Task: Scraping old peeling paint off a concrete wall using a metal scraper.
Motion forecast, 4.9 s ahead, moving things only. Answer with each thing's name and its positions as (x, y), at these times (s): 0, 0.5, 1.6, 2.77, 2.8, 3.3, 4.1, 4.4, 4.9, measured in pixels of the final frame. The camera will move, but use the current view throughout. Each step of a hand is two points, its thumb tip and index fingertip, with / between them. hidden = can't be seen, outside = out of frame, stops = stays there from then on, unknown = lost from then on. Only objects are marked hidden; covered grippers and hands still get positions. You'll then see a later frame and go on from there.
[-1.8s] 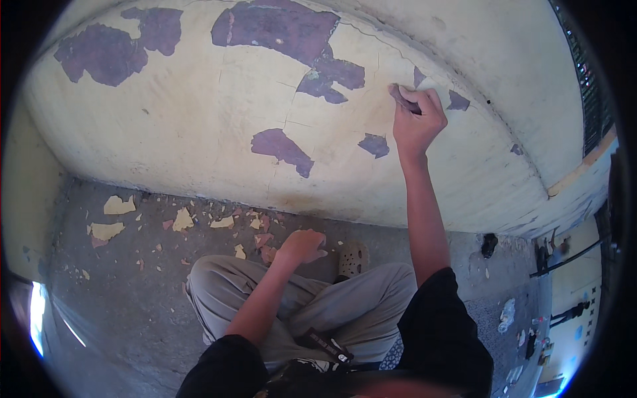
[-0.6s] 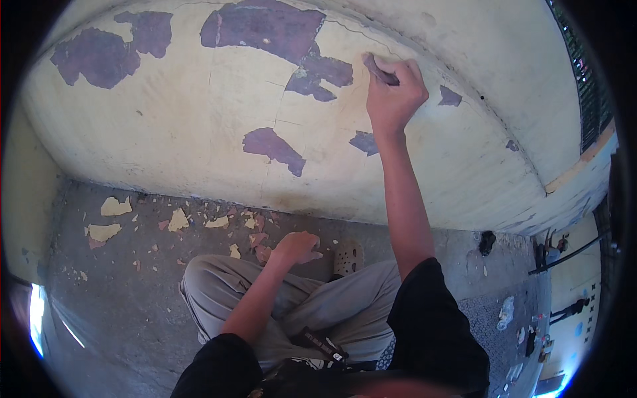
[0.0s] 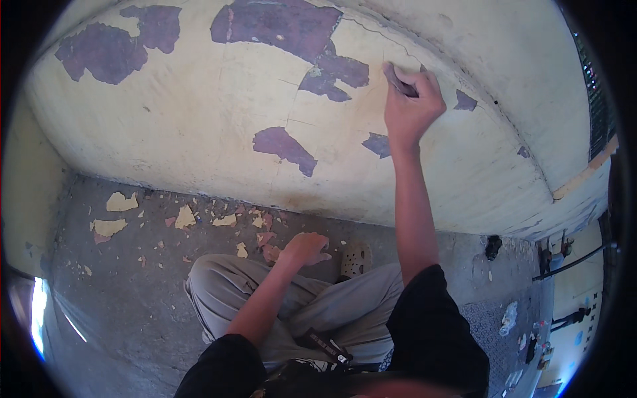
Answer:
folded grey-brown sandpaper: (398, 81) (418, 78) (418, 74) (419, 86) (416, 79) (406, 85) (387, 93) (390, 71) (400, 72)
right hand: (385, 66)/(396, 73) (404, 67)/(416, 75) (407, 67)/(418, 72) (405, 72)/(415, 81) (405, 67)/(415, 76) (397, 73)/(406, 84) (382, 85)/(388, 97) (383, 56)/(392, 65) (391, 59)/(401, 69)

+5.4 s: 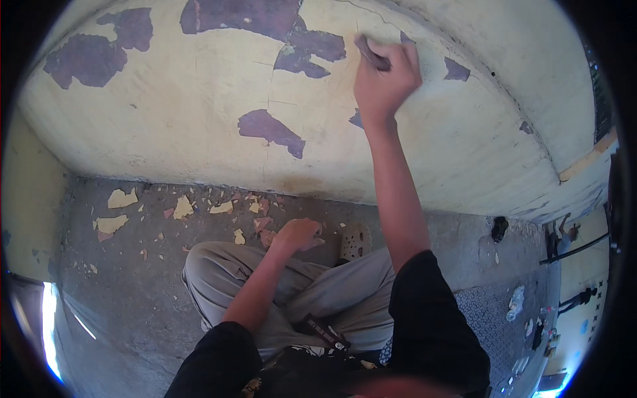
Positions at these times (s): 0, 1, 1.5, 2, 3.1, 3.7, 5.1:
folded grey-brown sandpaper: (370, 54) (383, 55) (388, 54) (396, 53) (394, 50) (387, 63) (382, 45)
right hand: (367, 41)/(374, 53) (370, 45)/(381, 53) (379, 49)/(387, 56) (386, 48)/(396, 52) (386, 41)/(393, 49) (378, 50)/(385, 63) (372, 33)/(382, 39)

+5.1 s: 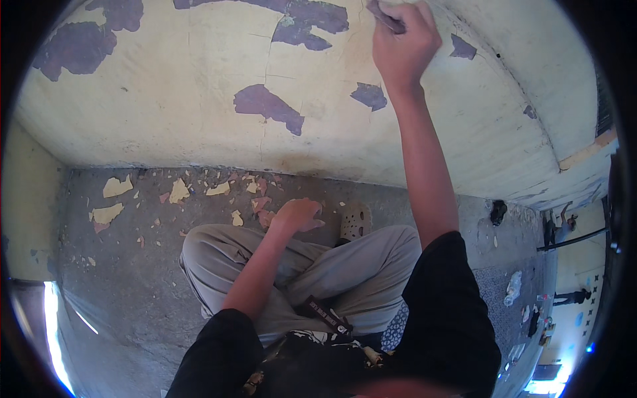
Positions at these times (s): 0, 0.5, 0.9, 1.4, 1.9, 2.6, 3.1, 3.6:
folded grey-brown sandpaper: (384, 17) (389, 27) (398, 34) (393, 24) (397, 26) (387, 29) stops
right hand: (374, 5)/(384, 11) (382, 13)/(389, 22) (385, 23)/(396, 30) (380, 10)/(392, 21) (382, 14)/(396, 26) (376, 14)/(384, 24) (379, 18)/(387, 25) (372, 15)/(387, 30)

